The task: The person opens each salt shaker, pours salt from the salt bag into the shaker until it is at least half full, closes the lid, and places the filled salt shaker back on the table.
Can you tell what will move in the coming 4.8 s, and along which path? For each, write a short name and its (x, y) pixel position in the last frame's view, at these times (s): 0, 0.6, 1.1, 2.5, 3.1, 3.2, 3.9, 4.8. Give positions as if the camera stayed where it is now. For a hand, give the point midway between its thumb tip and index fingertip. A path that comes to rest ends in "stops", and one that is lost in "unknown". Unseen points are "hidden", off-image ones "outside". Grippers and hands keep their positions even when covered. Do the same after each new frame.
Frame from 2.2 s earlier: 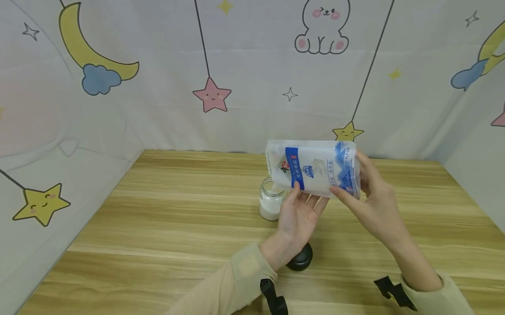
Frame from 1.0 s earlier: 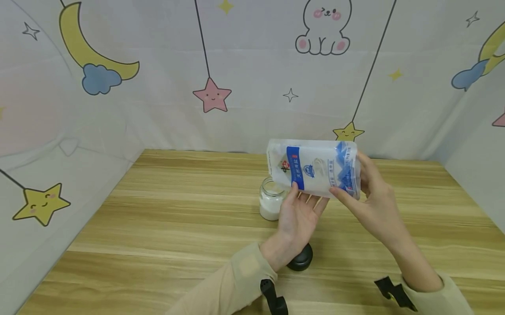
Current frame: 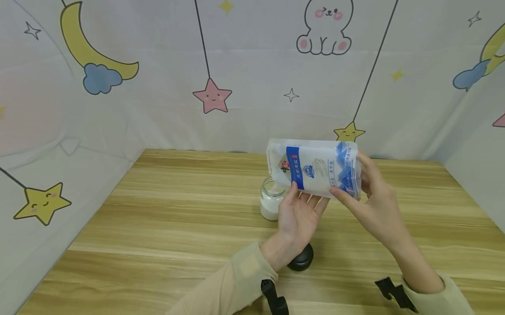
white and blue salt bag: (314, 168) (314, 169) (314, 169) (314, 169) (315, 170) (316, 170) (321, 172) (324, 175)
right hand: (335, 171) (335, 171) (335, 171) (335, 172) (338, 174) (339, 174) (349, 167) (349, 171)

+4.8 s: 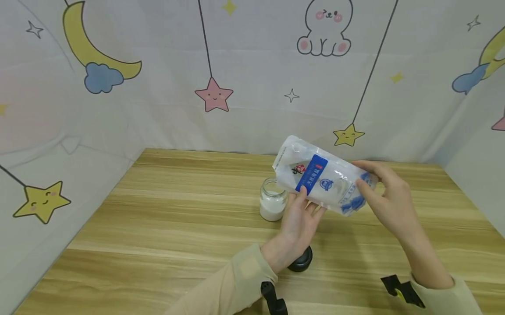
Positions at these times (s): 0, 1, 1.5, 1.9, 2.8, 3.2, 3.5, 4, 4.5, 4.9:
right hand: (348, 171) (346, 173) (348, 177) (350, 178) (351, 179) (351, 183) (351, 185) (352, 186) (351, 191) (350, 195)

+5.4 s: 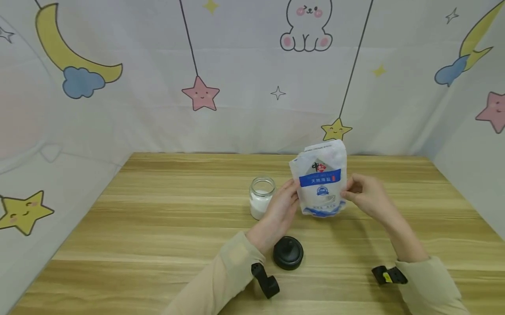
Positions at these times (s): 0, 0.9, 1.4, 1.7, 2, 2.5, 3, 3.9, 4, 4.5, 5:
white and blue salt bag: (320, 179) (323, 182) (328, 185) stops
left hand: (294, 178) (296, 177) (300, 176) (301, 176) (301, 176) (302, 177) (300, 177) (294, 172) (293, 172) (287, 171) (283, 167)
right hand: (338, 193) (335, 195) (334, 193) (333, 193) (332, 193) (333, 191) (334, 191) (339, 209) (338, 210) (329, 219) (316, 218)

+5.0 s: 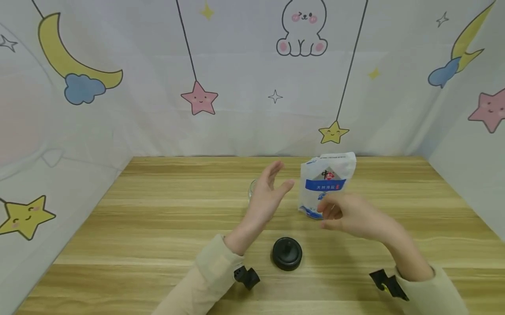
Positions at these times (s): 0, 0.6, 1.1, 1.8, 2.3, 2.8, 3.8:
left hand: (281, 168) (276, 170) (269, 172) (263, 180) (262, 187) (262, 190) (263, 195)
right hand: (314, 219) (297, 236) (285, 242) (279, 248) (279, 249) stops

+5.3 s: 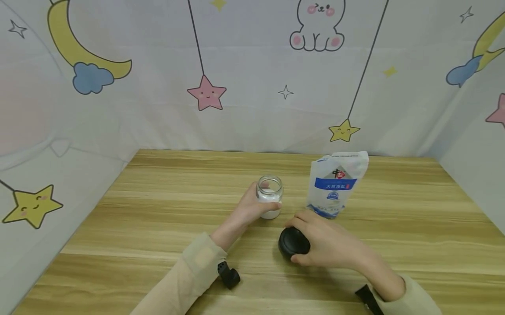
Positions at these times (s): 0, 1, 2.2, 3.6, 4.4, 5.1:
black round shaker lid: (294, 244) (292, 221) (284, 200) (273, 182) stops
right hand: (284, 242) (283, 220) (275, 199) (266, 179) (264, 174) (263, 173)

